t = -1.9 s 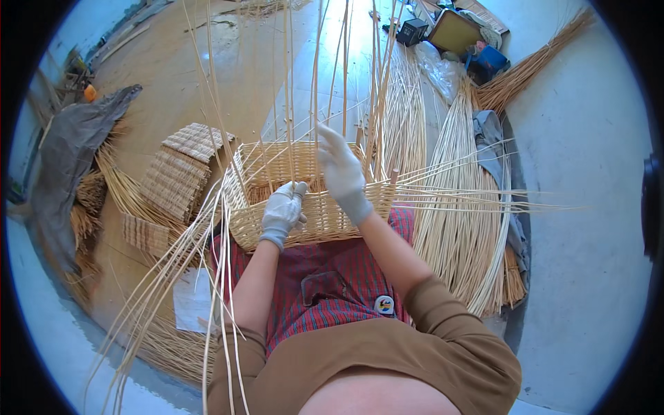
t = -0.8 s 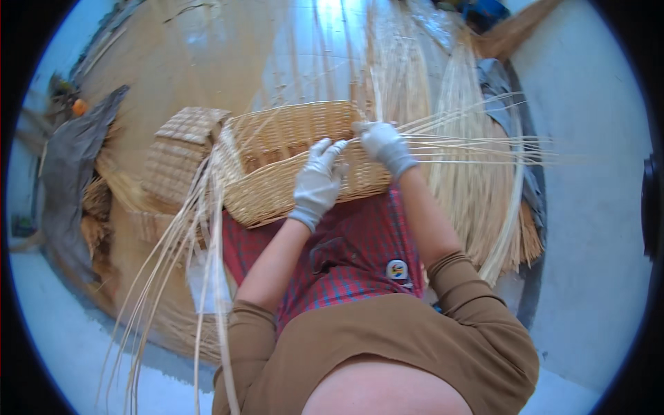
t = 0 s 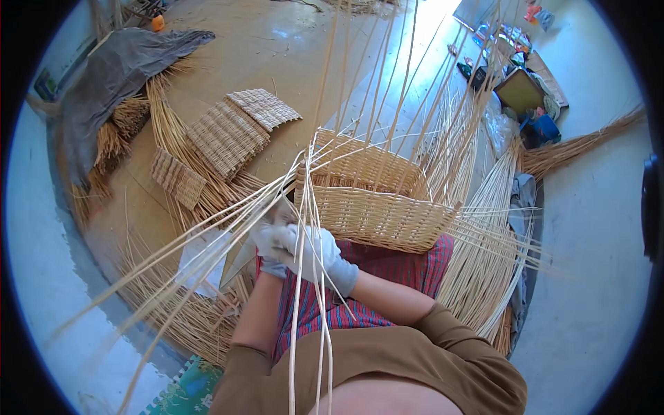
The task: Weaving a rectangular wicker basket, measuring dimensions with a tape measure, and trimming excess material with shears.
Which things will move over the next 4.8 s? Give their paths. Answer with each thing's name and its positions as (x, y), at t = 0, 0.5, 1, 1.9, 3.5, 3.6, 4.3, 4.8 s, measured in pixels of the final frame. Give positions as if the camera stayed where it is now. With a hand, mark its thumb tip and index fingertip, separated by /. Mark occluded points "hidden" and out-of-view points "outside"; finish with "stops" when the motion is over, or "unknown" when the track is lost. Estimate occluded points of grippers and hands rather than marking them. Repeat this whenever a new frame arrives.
rectangular wicker basket in progress: (373, 194) (372, 194) (371, 191) (377, 198) (393, 201) (394, 200) (385, 200) (401, 202)
left hand: (282, 215)/(283, 208) (292, 195)/(291, 164) (317, 191)/(304, 156) (308, 214)/(296, 204) (415, 183)/(402, 183) (416, 185)/(410, 179) (415, 225)/(440, 208) (440, 214)/(453, 188)
right hand: (270, 253)/(269, 235) (275, 254)/(278, 238) (403, 193)/(396, 192) (325, 161)/(348, 149) (467, 209)/(465, 210) (472, 209)/(470, 210) (504, 219)/(496, 215) (510, 208)/(511, 203)

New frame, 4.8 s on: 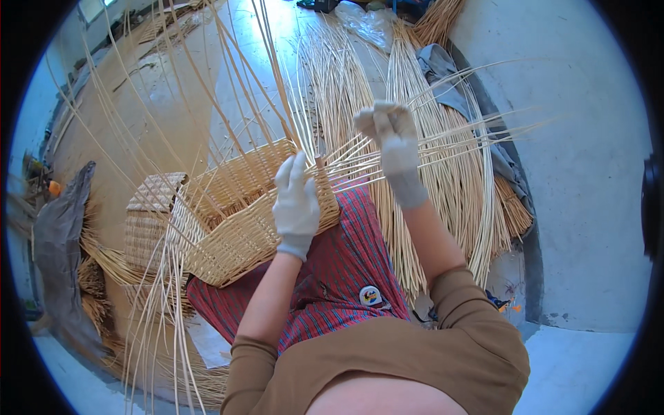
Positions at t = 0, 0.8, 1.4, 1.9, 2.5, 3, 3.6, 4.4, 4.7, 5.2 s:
rectangular wicker basket in progress: (257, 211) (260, 208) (259, 211) (243, 218) (241, 221) (246, 215) (242, 215) (251, 216) stops
left hand: (312, 183)/(299, 151) (306, 189)/(306, 173) (305, 125)/(295, 107) (207, 266)/(197, 268) (194, 281)/(185, 271) (206, 245)/(194, 235) (206, 228)/(190, 217) (285, 211)/(275, 176) (281, 210)/(282, 175) (284, 203)/(286, 178)
right hand: (381, 115)/(378, 108) (289, 214)/(275, 193) (307, 161)/(317, 157) (295, 162)/(301, 149) (224, 342)/(212, 345) (238, 202)/(239, 194) (290, 194)/(288, 190) (268, 144)/(254, 116) (301, 156)/(283, 119) (327, 156)/(318, 134)

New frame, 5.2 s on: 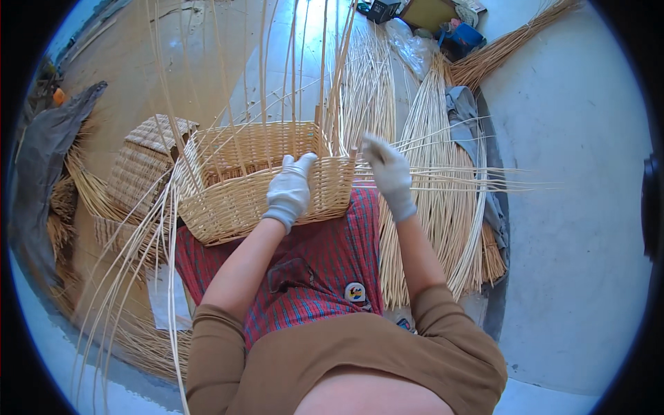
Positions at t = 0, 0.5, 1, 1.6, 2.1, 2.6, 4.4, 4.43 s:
rectangular wicker basket in progress: (265, 182) (262, 182) (257, 175) (249, 175) (255, 177) (263, 178) (266, 182) (267, 182)
left hand: (300, 180)/(310, 158) (268, 207)/(265, 192) (184, 225)/(182, 217) (201, 199)/(186, 177) (200, 194)/(185, 178) (240, 171)/(239, 178) (284, 157)/(281, 171) (284, 157)/(280, 171)
right hand: (361, 149)/(361, 127) (338, 175)/(346, 146) (186, 279)/(175, 261) (286, 161)/(283, 156) (261, 159)/(264, 141) (271, 154)/(277, 136) (306, 127)/(316, 102) (304, 121)/(313, 95)

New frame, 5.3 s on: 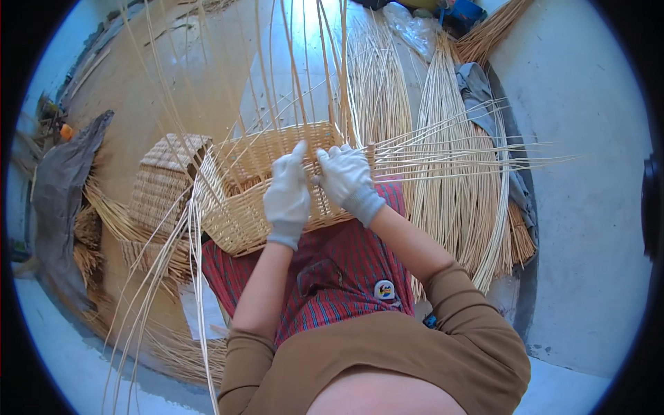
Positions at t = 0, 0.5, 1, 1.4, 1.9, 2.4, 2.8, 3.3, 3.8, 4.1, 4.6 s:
left hand: (301, 174)/(303, 144) (244, 218)/(231, 205) (218, 237)/(194, 216) (217, 234)/(196, 218) (217, 226)/(199, 222) (231, 190)/(230, 196) (249, 209)/(237, 190) (275, 194)/(257, 167) (271, 176)/(273, 182) (271, 174)/(270, 186) (318, 188)/(315, 150)
right hand: (321, 174)/(326, 157) (272, 183)/(273, 159) (187, 162)/(199, 151) (148, 166)/(170, 130) (248, 175)/(246, 186) (217, 131)/(211, 120) (293, 147)/(289, 136) (341, 164)/(338, 149) (308, 133)/(300, 112) (306, 118)/(320, 88) (319, 94)/(314, 59)

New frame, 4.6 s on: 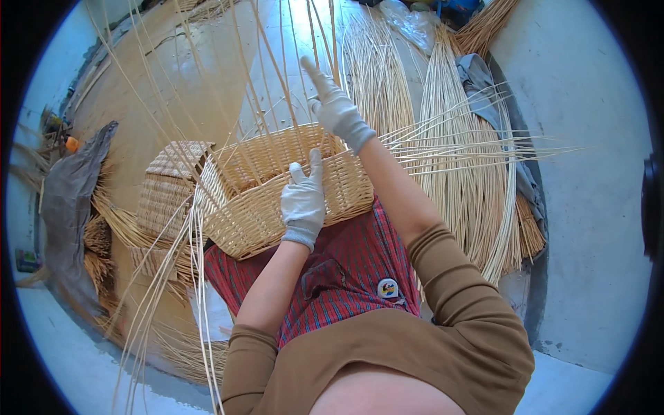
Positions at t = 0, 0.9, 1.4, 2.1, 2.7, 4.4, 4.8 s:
rectangular wicker basket in progress: (285, 190) (281, 183) (268, 189) (283, 187) (281, 189) (286, 186) (288, 186)
left hand: (317, 189)/(313, 151) (212, 230)/(208, 229) (204, 228)/(194, 212) (224, 207)/(211, 198) (254, 188)/(253, 181) (314, 165)/(319, 154) (358, 109)/(355, 91)
right hand: (311, 95)/(304, 61) (228, 282)/(217, 276) (217, 291)/(205, 280) (196, 152)/(171, 132) (304, 165)/(306, 152) (337, 156)/(341, 125) (354, 139)/(364, 129)

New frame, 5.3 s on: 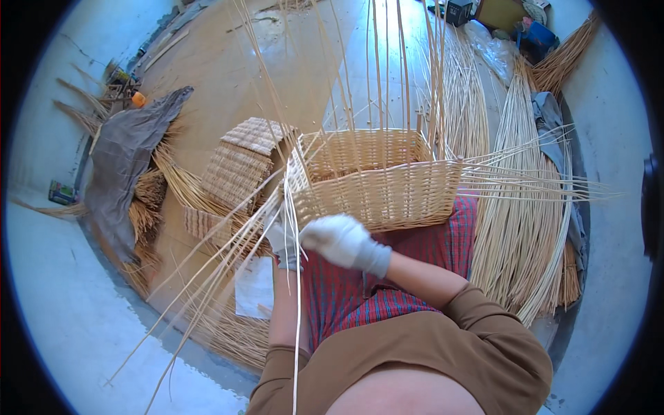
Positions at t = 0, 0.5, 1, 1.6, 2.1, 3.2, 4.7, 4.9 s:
left hand: (288, 205)/(285, 197) (323, 216)/(314, 198) (337, 203)/(325, 174) (324, 190)/(326, 179) (363, 197)/(368, 165) (286, 208)/(285, 207) (317, 197)/(315, 184) (338, 171)/(339, 175)
right hand: (313, 240)/(306, 234) (363, 172)/(353, 171) (379, 168)/(373, 147) (341, 181)/(343, 177) (407, 136)/(414, 114) (323, 248)/(313, 237) (320, 176)/(317, 161) (356, 181)/(362, 154)

